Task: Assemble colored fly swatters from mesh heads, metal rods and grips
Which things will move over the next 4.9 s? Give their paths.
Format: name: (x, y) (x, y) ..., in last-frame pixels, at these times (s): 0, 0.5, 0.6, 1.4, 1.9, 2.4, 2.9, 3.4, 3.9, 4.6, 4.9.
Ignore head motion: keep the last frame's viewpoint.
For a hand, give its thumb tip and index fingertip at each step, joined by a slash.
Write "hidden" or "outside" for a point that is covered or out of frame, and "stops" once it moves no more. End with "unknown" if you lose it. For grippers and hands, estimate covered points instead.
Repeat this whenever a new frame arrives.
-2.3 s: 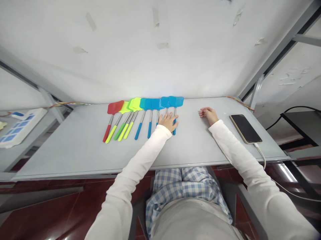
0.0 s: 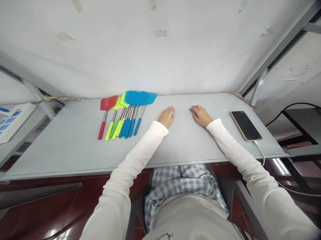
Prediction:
blue fly swatter: (143, 112) (143, 112) (143, 112) (176, 115) (182, 113) (181, 111) (180, 107) (184, 111) (186, 108) (182, 104) (182, 105)
left hand: (173, 115)/(175, 109) (171, 114)/(173, 109) (165, 112)/(166, 107) (175, 116)/(177, 114) (179, 116)/(181, 111) (176, 112)/(178, 110) (169, 109)/(170, 109) (179, 113)/(174, 114) (171, 111)/(169, 111) (159, 110)/(157, 109) (159, 110)/(158, 110)
right hand: (194, 113)/(189, 109) (194, 113)/(189, 109) (194, 113)/(190, 109) (191, 112)/(188, 104) (187, 114)/(184, 113) (187, 112)/(184, 110) (194, 106)/(192, 106) (185, 112)/(184, 112) (196, 106)/(192, 109) (201, 102)/(199, 105) (198, 104)/(198, 105)

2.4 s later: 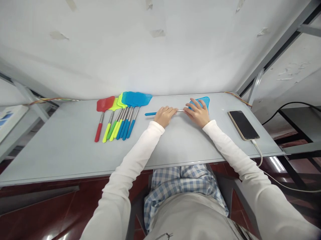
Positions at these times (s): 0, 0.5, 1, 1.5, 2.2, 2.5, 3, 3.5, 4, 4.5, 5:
blue fly swatter: (179, 111) (178, 107) (183, 112) (184, 108) (181, 105) (181, 106) (186, 105) (184, 107) (183, 112) (177, 109) (181, 111)
left hand: (175, 112)/(177, 111) (168, 110)/(168, 109) (177, 114)/(172, 114) (169, 112)/(168, 112) (158, 110)/(156, 110) (158, 110)/(157, 111) (157, 112)/(152, 110) (160, 110)/(154, 112) (170, 115)/(166, 114) stops
right hand: (186, 112)/(183, 111) (192, 107)/(190, 107) (183, 113)/(183, 112) (194, 107)/(190, 109) (200, 103)/(197, 106) (196, 104)/(196, 105) (200, 103)/(199, 104) (200, 104)/(196, 105) (187, 112)/(185, 111) (195, 108)/(193, 103) (195, 108)/(195, 110)

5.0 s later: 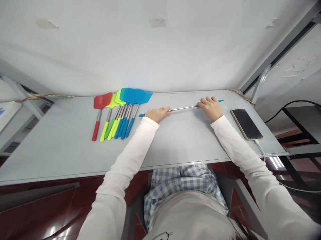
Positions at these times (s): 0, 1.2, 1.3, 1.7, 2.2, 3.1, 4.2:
blue fly swatter: (182, 109) (180, 112) (180, 112) (180, 113) (181, 109) (190, 105) (178, 102)
left hand: (171, 112)/(166, 112) (180, 113)/(177, 112) (180, 114)/(178, 112) (180, 115)/(176, 114) (171, 111)/(167, 111) (166, 105)/(163, 113) (135, 102)/(137, 109)
right hand: (197, 106)/(196, 108) (184, 113)/(184, 112) (184, 113)/(184, 112) (186, 111)/(183, 112) (189, 107)/(189, 108) (190, 101)/(196, 109) (213, 93)/(215, 101)

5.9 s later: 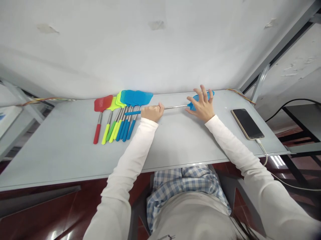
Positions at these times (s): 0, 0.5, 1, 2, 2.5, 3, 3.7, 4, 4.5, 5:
blue fly swatter: (171, 107) (174, 113) (179, 115) (183, 112) (185, 102) (188, 108) (196, 110) (210, 111) (216, 111) (217, 110)
blue fly swatter: (137, 115) (137, 115) (137, 115) (137, 115) (137, 115) (137, 115) (137, 115) (136, 114) (152, 106) (161, 107)
right hand: (187, 108)/(188, 100) (185, 111)/(189, 111) (182, 112)/(184, 112) (186, 109)/(186, 109) (184, 106)/(185, 108) (186, 107)/(189, 112) (195, 108)/(197, 112) (208, 109)/(210, 112) (214, 109)/(217, 110) (216, 107)/(218, 106)

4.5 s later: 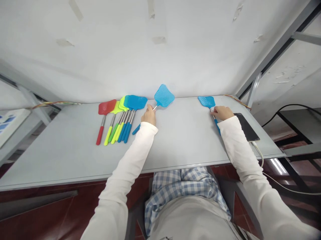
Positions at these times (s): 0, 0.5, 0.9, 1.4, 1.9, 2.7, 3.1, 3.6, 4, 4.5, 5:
blue fly swatter: (153, 110) (162, 110) (168, 112) (175, 114) (179, 113) (182, 109) (181, 106) (179, 108) (183, 112) (177, 113) (169, 112)
left hand: (155, 111)/(153, 109) (163, 112)/(164, 110) (168, 114)/(169, 112) (175, 116)/(176, 115) (170, 114)/(170, 113) unknown
right hand: (212, 113)/(214, 115) (214, 112)/(215, 110) (192, 113)/(189, 111) (183, 115)/(180, 115) (183, 113)/(183, 111) (200, 103)/(205, 110) (203, 100)/(206, 106) (206, 99)/(209, 108) (190, 105)/(195, 113) (177, 114)/(180, 113) (188, 110)/(188, 109)

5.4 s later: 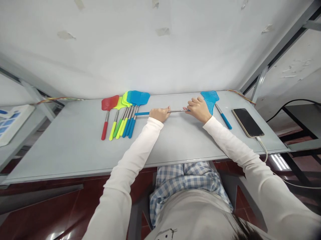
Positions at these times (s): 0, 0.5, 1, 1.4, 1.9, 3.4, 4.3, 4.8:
blue fly swatter: (176, 111) (181, 112) (183, 114) (178, 115) (180, 105) (178, 108) (188, 114) (176, 111)
left hand: (171, 109)/(168, 113) (174, 115)/(175, 115) (177, 117)/(175, 116) (177, 116)/(174, 117) (165, 109)/(163, 110) (134, 115)/(131, 117) (176, 114)/(176, 115) (160, 110)/(162, 110)
right hand: (183, 109)/(186, 111) (185, 111)/(186, 111) (184, 112)/(186, 113) (181, 115)/(182, 113) (189, 104)/(189, 104) (211, 103)/(216, 106) (184, 112)/(189, 114) (189, 112)/(192, 111)

